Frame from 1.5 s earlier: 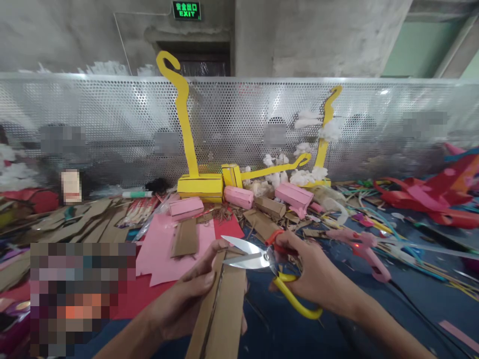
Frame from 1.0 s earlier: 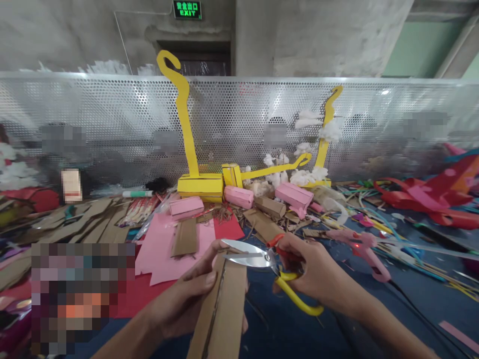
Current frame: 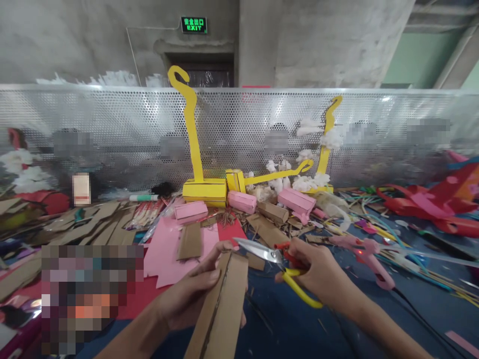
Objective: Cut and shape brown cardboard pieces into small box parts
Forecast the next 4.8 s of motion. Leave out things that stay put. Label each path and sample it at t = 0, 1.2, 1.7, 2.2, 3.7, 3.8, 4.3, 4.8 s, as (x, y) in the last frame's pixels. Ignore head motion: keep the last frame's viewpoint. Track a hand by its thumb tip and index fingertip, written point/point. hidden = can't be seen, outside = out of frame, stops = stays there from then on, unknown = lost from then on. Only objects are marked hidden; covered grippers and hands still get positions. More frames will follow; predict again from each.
brown cardboard box tube: (222, 304) (240, 277) (248, 267) (245, 277) (230, 253) (225, 249) (233, 270) (233, 267)
black and silver utility knife: (260, 312) (260, 312) (260, 312) (260, 312) (260, 312) (249, 282) (264, 248) (242, 223)
left hand: (218, 274)/(235, 246) (240, 298)/(260, 294) (239, 298)/(252, 272) (237, 301)/(234, 255) (225, 266)/(224, 244) (221, 260)/(218, 238) (228, 288)/(229, 261) (228, 289)/(231, 261)
right hand: (275, 273)/(299, 265) (243, 262)/(249, 270) (253, 248)/(255, 260) (252, 269)/(253, 269) (260, 271)/(259, 272) (259, 287)/(254, 283) (274, 246)/(269, 243) (255, 285)/(255, 228)

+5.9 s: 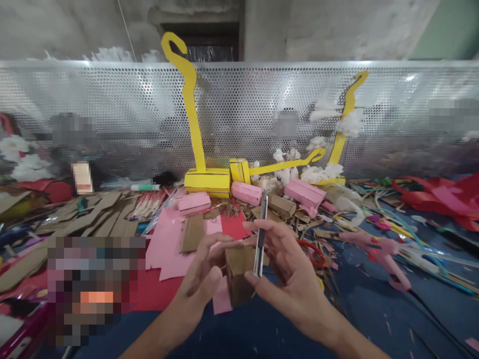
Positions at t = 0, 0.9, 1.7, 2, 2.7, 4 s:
black and silver utility knife: (260, 236) (306, 235) hidden hidden hidden hidden
left hand: (217, 270)/(229, 242) (240, 270)/(236, 247) (237, 270)/(234, 248) (238, 271)/(236, 248) (241, 277)/(237, 248) (243, 281)/(237, 248)
right hand: (250, 272)/(256, 227) (278, 245)/(282, 229) (312, 233)/(300, 220) (302, 237)/(288, 241) (251, 265)/(245, 273) (242, 268)/(240, 280)

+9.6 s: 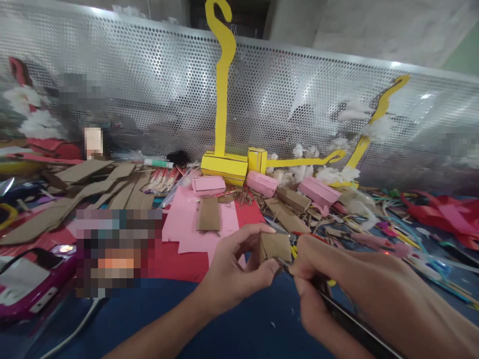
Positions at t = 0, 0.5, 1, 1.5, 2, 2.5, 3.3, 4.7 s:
black and silver utility knife: hidden hidden (368, 290) (387, 245) (357, 238) (352, 241) (355, 241) (368, 239)

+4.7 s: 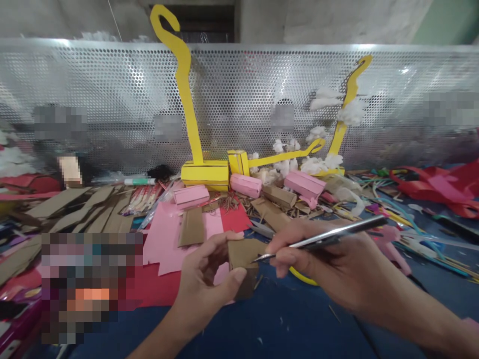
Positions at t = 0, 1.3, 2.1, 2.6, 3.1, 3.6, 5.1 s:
black and silver utility knife: (326, 238) (334, 245) (338, 248) (331, 243) (349, 232) (325, 247) (289, 281)
left hand: (244, 269)/(240, 239) (243, 268)/(238, 240) (244, 267)/(240, 239) (237, 260)/(235, 238) (241, 268)/(237, 241) stops
right hand: (275, 254)/(273, 264) (283, 257)/(272, 260) (284, 259)/(276, 271) (295, 252)/(293, 268) (294, 232)/(289, 238) (277, 237)/(272, 250) (265, 262)/(274, 295)

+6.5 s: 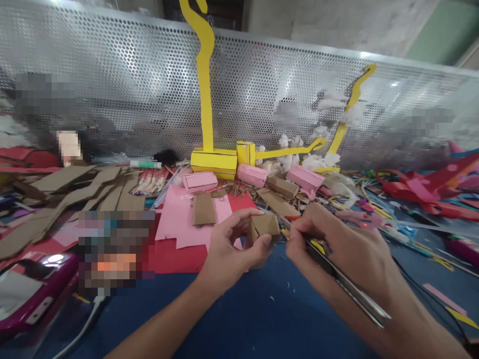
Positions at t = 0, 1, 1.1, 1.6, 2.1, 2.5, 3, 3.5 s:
black and silver utility knife: (337, 274) (316, 293) (317, 293) (313, 293) (313, 295) (314, 299) hidden hidden
right hand: (295, 236)/(296, 242) (293, 241)/(293, 254) (292, 242)/(291, 256) (290, 251)/(297, 269) (293, 261)/(298, 276) (295, 259)/(300, 278) unknown

